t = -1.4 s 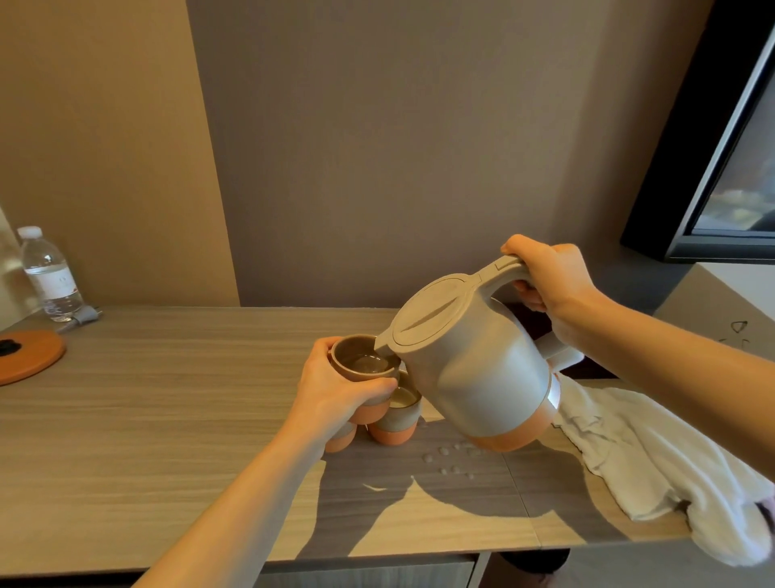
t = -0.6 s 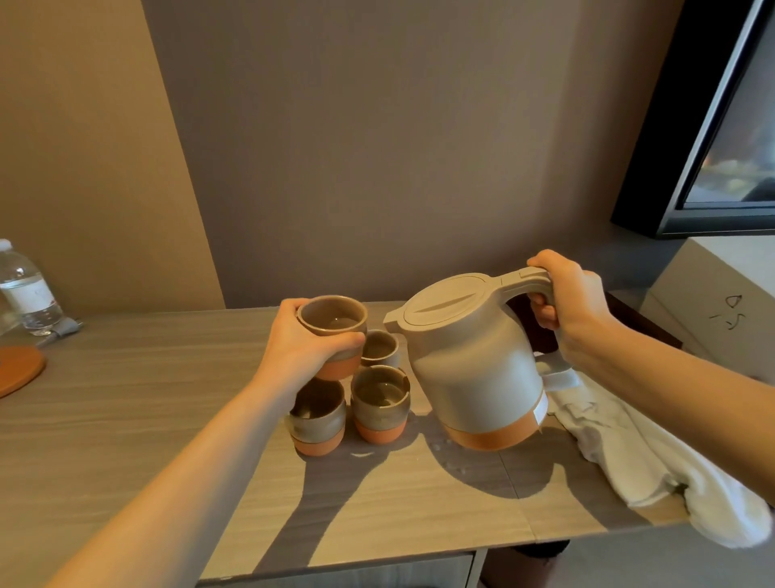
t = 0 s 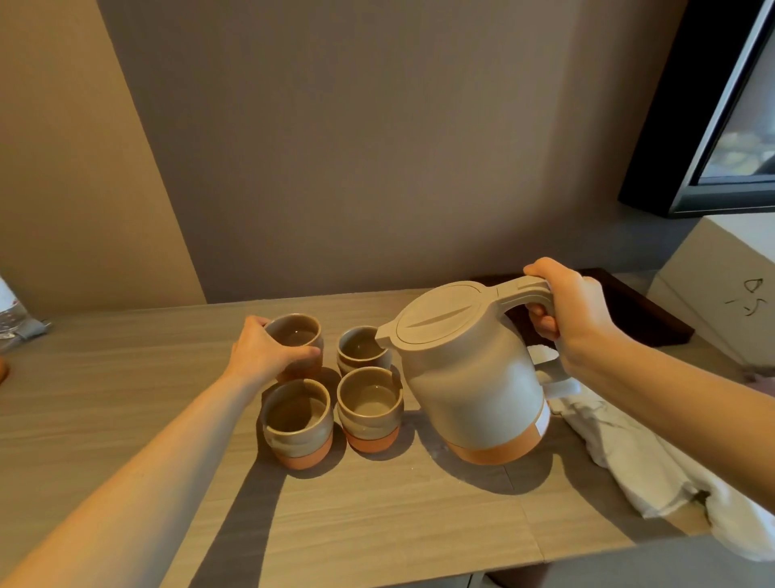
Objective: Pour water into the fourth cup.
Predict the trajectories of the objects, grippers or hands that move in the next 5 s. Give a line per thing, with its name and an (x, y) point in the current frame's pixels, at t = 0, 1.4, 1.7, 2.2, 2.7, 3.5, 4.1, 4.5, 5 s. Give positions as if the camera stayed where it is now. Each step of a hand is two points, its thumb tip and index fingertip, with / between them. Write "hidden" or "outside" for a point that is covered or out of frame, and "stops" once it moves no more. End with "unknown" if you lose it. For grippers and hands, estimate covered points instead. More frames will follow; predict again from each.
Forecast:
beige kettle with orange base: (470, 373) (486, 379) (492, 380) (491, 375) (491, 364) (475, 364) (486, 380) (494, 379) (498, 373)
gray ceramic cup with orange base: (364, 350) (364, 350) (370, 349) (367, 337) (354, 291) (338, 372) (352, 376) (355, 384) (359, 389)
left hand: (319, 348)/(274, 322) (398, 353)/(356, 331) (394, 356)/(351, 341) (395, 339)/(352, 321) (377, 282)/(335, 257) (375, 376)/(332, 325) (392, 400)/(351, 331) (399, 408)/(358, 339) (406, 416)/(363, 346)
right hand: (527, 265)/(523, 291) (544, 279)/(533, 299) (546, 283)/(539, 304) (549, 280)/(540, 299) (558, 263)/(551, 286) (546, 229)/(535, 261) (531, 241)/(529, 277) (518, 238)/(522, 276) (502, 230)/(509, 267)

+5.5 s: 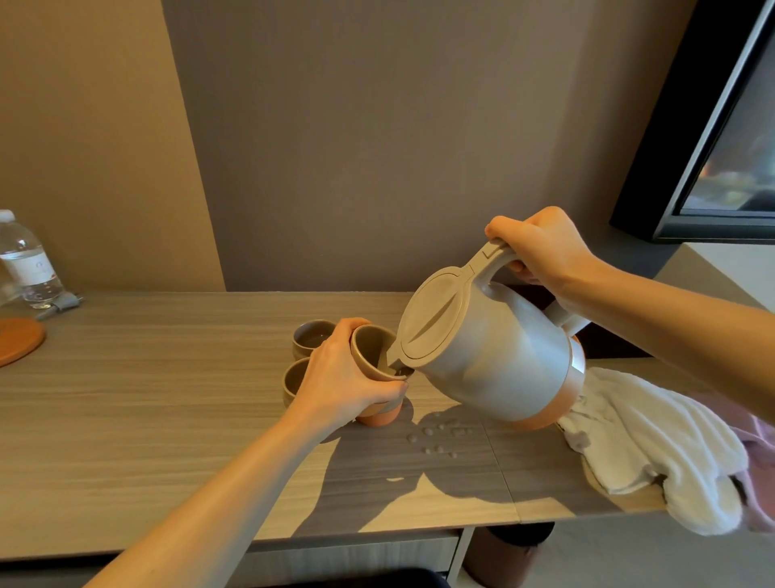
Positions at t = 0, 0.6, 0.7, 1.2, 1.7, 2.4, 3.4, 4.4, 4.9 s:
gray ceramic cup with orange base: (374, 366) (374, 373) (373, 373) (372, 375) (370, 381) (367, 393) (369, 402) (365, 405) (365, 398)
left hand: (414, 386)/(378, 328) (413, 391)/(374, 333) (413, 391)/(373, 334) (410, 395)/(371, 337) (410, 401)/(369, 341) (408, 412)/(366, 350) (412, 420)/(366, 357) (406, 423)/(363, 363) (406, 413)/(361, 351)
right hand: (488, 228)/(495, 258) (480, 226)/(494, 257) (479, 226)/(493, 258) (474, 226)/(490, 259) (468, 223)/(484, 259) (461, 228)/(478, 266) (459, 231)/(473, 268) (452, 232)/(469, 269) (468, 227)/(484, 265)

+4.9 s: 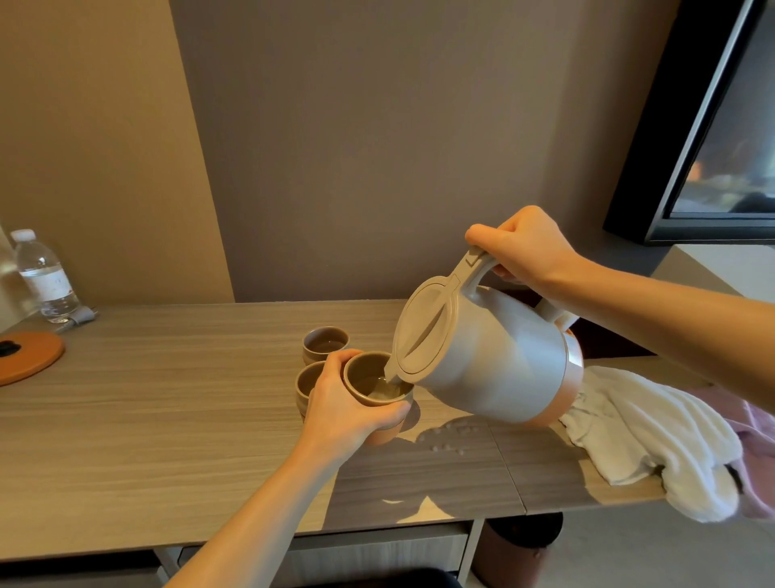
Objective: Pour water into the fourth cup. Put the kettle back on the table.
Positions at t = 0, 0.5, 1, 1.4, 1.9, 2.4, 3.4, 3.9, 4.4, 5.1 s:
beige kettle with orange base: (488, 349) (493, 341) (496, 331) (506, 319) (508, 332) (497, 344) (484, 353) (482, 354) (476, 366) (467, 358)
gray ceramic cup with orange base: (377, 394) (382, 361) (395, 331) (399, 317) (395, 324) (389, 339) (401, 332) stops
left hand: (414, 409)/(370, 352) (416, 372)/(375, 324) (423, 334)/(385, 293) (425, 316)/(387, 281) (417, 323)/(389, 298) (415, 340)/(378, 331) (431, 283)/(414, 276) (446, 307)/(437, 314) (452, 321)/(441, 323) (459, 320)/(436, 319)
right hand: (467, 234)/(483, 268) (515, 223)/(519, 250) (542, 228)/(540, 251) (546, 222)/(545, 242) (554, 243)/(552, 266) (542, 263)/(537, 285) (540, 275)/(533, 294) (544, 286)/(535, 299) (539, 311)/(528, 321) (529, 309)/(524, 326)

